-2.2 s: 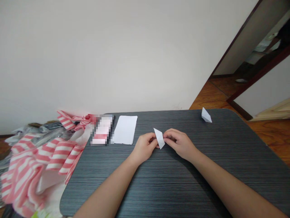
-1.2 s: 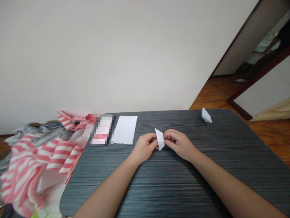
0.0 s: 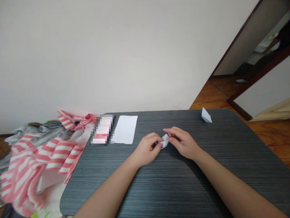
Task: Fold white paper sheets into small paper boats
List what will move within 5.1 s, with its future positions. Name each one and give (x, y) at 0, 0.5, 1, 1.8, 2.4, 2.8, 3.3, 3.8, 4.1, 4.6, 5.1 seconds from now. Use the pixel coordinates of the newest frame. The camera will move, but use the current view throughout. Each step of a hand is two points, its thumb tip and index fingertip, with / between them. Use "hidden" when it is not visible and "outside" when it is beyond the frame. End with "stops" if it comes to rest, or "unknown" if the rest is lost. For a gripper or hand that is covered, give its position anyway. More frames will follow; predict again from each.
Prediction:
white paper boat: (165, 140) (172, 128) (201, 112) (200, 113) (201, 114) (195, 115) stops
white paper sheet: (126, 130) (126, 130) (126, 130) (126, 130) (126, 130) (126, 130) (126, 130) (123, 123) (128, 121) (153, 132) (160, 138)
left hand: (161, 144)/(165, 145) (158, 139)/(163, 133) (163, 138)/(167, 136) (163, 139)/(166, 137) (162, 139)/(165, 138) (157, 139)/(161, 136) (129, 129)/(125, 121) (130, 129)/(129, 127) (130, 126)/(130, 120) (145, 129)/(152, 125) (151, 134)/(154, 134)
right hand: (170, 138)/(163, 132) (180, 126)/(177, 126) (205, 116)/(205, 115) (203, 118)/(204, 116) (203, 119)/(205, 118) (191, 121)/(191, 120) (170, 137)/(168, 124) (170, 137)/(168, 124) (171, 137)/(169, 124) (167, 139)/(163, 134) (170, 135)/(167, 136)

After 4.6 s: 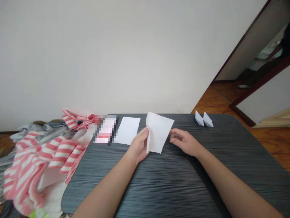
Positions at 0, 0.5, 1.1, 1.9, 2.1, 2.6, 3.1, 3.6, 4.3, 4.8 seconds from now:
white paper sheet: (158, 132) (164, 139) (165, 142) (164, 141) (165, 139) (166, 138) (167, 141) (172, 155) stops
left hand: (150, 129)/(157, 126) (156, 134)/(158, 135) (153, 136)/(158, 135) (157, 136)/(156, 128) (158, 135)/(156, 128) (157, 135)/(158, 140) (159, 138)/(159, 142) (164, 147)/(158, 152) (164, 148)/(159, 153) (163, 144)/(160, 150)
right hand: (171, 140)/(167, 135) (174, 136)/(171, 137) (176, 136)/(170, 136) (172, 137)/(168, 133) (173, 135)/(169, 133) (174, 134)/(171, 131) (175, 133)/(171, 131) (168, 145)/(166, 147) (167, 141)/(167, 146) (168, 141)/(168, 147)

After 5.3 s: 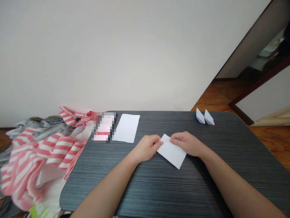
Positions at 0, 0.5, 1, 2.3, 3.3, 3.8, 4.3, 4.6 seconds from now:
white paper sheet: (172, 151) (170, 149) (167, 144) (164, 139) stops
left hand: (163, 142)/(161, 148) (161, 140)/(160, 146) (158, 136)/(158, 141) (160, 136)/(160, 140) (156, 135)/(160, 134) (158, 134)/(159, 133) stops
right hand: (171, 140)/(170, 146) (172, 140)/(172, 146) (174, 138)/(174, 144) (170, 140)/(172, 146) (173, 138)/(167, 138) (173, 136)/(166, 131) (170, 138)/(165, 136) (170, 139)/(165, 136)

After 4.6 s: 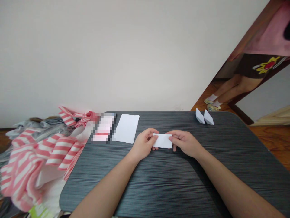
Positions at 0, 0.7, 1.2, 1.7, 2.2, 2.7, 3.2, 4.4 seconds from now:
white paper sheet: (163, 141) (163, 143) (163, 143) (163, 146) (164, 148) (164, 149) (163, 147) (163, 140)
left hand: (159, 136)/(159, 134) (160, 138)/(159, 138) (160, 138)/(159, 139) (162, 139)/(164, 144) (163, 141)/(165, 146) (163, 141)/(165, 147) (161, 138)/(162, 144) (158, 135)/(159, 140)
right hand: (170, 139)/(165, 136) (169, 139)/(164, 137) (169, 139)/(166, 141) (167, 141)/(165, 145) (167, 140)/(167, 146) (167, 142)/(167, 148) (168, 140)/(168, 146) (170, 136)/(171, 142)

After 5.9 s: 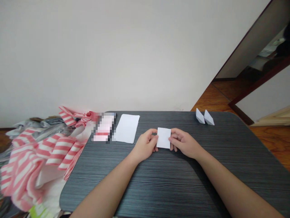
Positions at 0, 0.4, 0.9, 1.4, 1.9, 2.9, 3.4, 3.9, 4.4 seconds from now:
white paper sheet: (164, 138) (164, 139) (161, 138) (161, 141) (161, 142) (164, 146) stops
left hand: (159, 137)/(161, 135) (160, 138)/(161, 141) (159, 137)/(158, 138) (158, 135)/(159, 139) (159, 136)/(158, 141) (163, 142)/(163, 142) (162, 141)/(163, 142) stops
right hand: (169, 139)/(167, 136) (169, 139)/(165, 134) (170, 141)/(167, 134) (168, 148)/(163, 141) (168, 145)/(166, 144) (168, 143)/(169, 143) (169, 141)/(167, 141) (168, 141)/(167, 142) (169, 140)/(169, 145)

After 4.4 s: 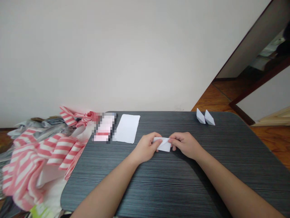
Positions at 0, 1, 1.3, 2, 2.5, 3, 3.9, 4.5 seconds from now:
left hand: (162, 140)/(163, 142) (161, 141)/(163, 142) (162, 140)/(163, 142) (162, 139)/(162, 144) (166, 144)/(163, 139) (164, 143)/(162, 138) (162, 141)/(161, 135) (161, 140)/(158, 126)

